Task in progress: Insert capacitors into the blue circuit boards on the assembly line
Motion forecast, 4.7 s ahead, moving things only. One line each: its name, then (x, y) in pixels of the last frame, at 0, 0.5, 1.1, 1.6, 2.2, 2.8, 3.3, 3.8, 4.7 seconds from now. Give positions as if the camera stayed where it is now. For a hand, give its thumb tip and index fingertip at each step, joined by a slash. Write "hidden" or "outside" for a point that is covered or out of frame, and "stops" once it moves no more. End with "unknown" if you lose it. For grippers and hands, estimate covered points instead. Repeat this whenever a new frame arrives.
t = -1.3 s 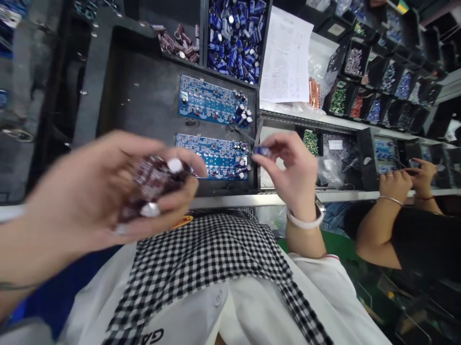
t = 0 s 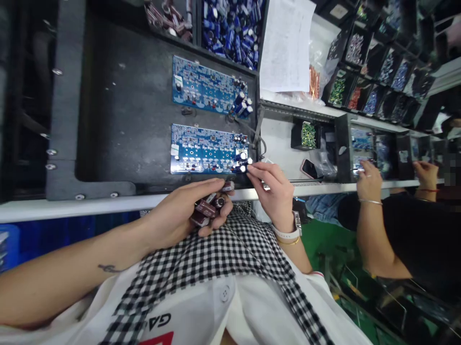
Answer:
handful of brown capacitors: (210, 207) (183, 159) (162, 144) (155, 150) (143, 142) (150, 141) (145, 142) (172, 184) (177, 229)
brown capacitor: hidden hidden hidden hidden hidden hidden hidden (205, 146) (212, 162)
left hand: (228, 182)/(233, 194) (194, 145)/(205, 135) (172, 114)/(178, 126) (163, 118)/(177, 121) (147, 113)/(161, 114) (150, 120)/(167, 114) (143, 111)/(165, 111) (185, 162)/(195, 152) (192, 198)/(191, 220)
right hand: (255, 177)/(247, 168) (226, 102)/(219, 100) (210, 105)/(196, 88) (200, 93)/(193, 94) (191, 98)/(191, 95) (170, 89)/(175, 90) (168, 91)/(172, 91) (200, 151)/(190, 144) (214, 185)/(199, 171)

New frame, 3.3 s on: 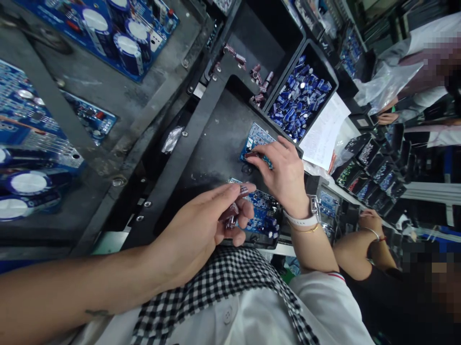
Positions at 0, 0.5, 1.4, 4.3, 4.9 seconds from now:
handful of brown capacitors: (232, 215) (243, 264) (224, 304) hidden hidden
brown capacitor: hidden (263, 217) (256, 224) (258, 230) (258, 230)
left hand: (243, 189)/(256, 191) (259, 244)/(271, 241) (242, 270)/(241, 299) (307, 64)/(306, 86) (313, 130)/(317, 144)
right hand: (250, 159)/(249, 155) (270, 235)/(262, 223) (256, 253)/(251, 239) (334, 163)/(329, 150) (330, 146)/(321, 136)

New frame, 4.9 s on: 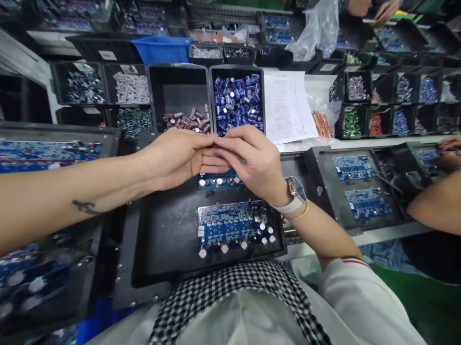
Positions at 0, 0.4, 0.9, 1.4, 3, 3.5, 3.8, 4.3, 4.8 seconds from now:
left hand: (220, 137)/(231, 145) (217, 146)/(226, 151) (227, 160)/(224, 164) (232, 166)/(230, 167) unknown
right hand: (222, 147)/(212, 145) (259, 152)/(256, 154) (259, 152)/(256, 155) (259, 155)/(256, 158) (280, 209)/(266, 210) (276, 207)/(265, 208) (274, 208)/(265, 208) (237, 244)/(232, 235) (233, 159)/(224, 162)

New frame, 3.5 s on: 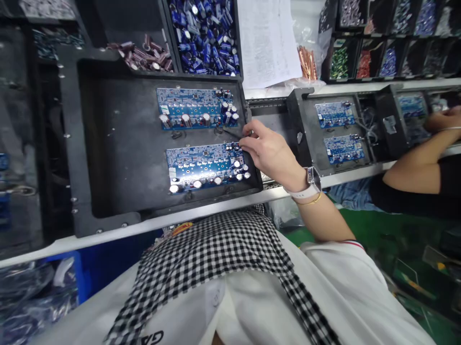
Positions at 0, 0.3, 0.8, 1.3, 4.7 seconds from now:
copper strip: hidden hidden hidden (174, 96) (187, 105)
right hand: (247, 144)/(238, 150) (246, 146)/(239, 150) (186, 153)/(183, 148) (195, 90)/(186, 97) (217, 175)/(204, 175)

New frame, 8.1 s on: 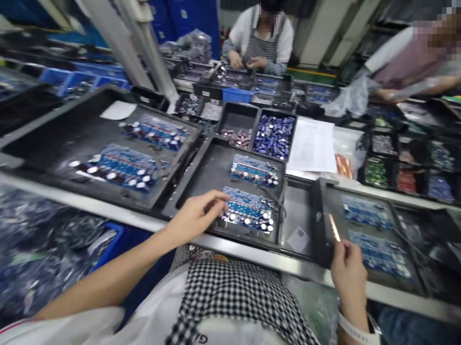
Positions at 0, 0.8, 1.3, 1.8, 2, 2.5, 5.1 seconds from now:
black tray with two blue circuit boards: (234, 192) (231, 186) (231, 187) (232, 188) (232, 188) (201, 185) (176, 150)
black tray with two blue circuit boards: (367, 235) (326, 212) (321, 206) (315, 212) (316, 218) (288, 211) (230, 179)
copper strip: (334, 228) (286, 205) (280, 201) (280, 204) (278, 207) (245, 197) (244, 175)
left hand: (226, 203)/(230, 201) (210, 186)/(219, 173) unknown
right hand: (340, 245)/(339, 247) (292, 213)/(288, 218) (286, 208)/(282, 215) (281, 211)/(279, 218) (279, 213)/(277, 218) (246, 205)/(245, 210) (252, 176)/(244, 176)

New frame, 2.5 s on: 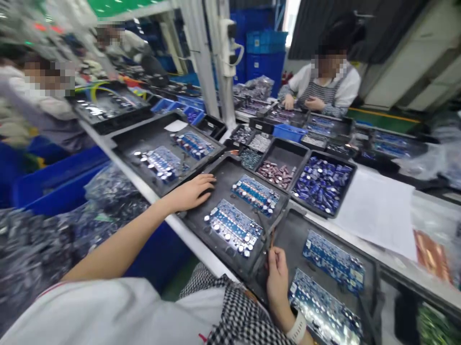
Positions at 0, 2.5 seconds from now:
black tray with two blue circuit boards: (232, 211) (222, 175)
black tray with two blue circuit boards: (324, 283) (261, 216)
copper strip: (272, 240) (276, 213)
left hand: (210, 194)/(214, 192) (240, 195)/(235, 195)
right hand: (271, 250)/(268, 254) (285, 217)/(276, 213)

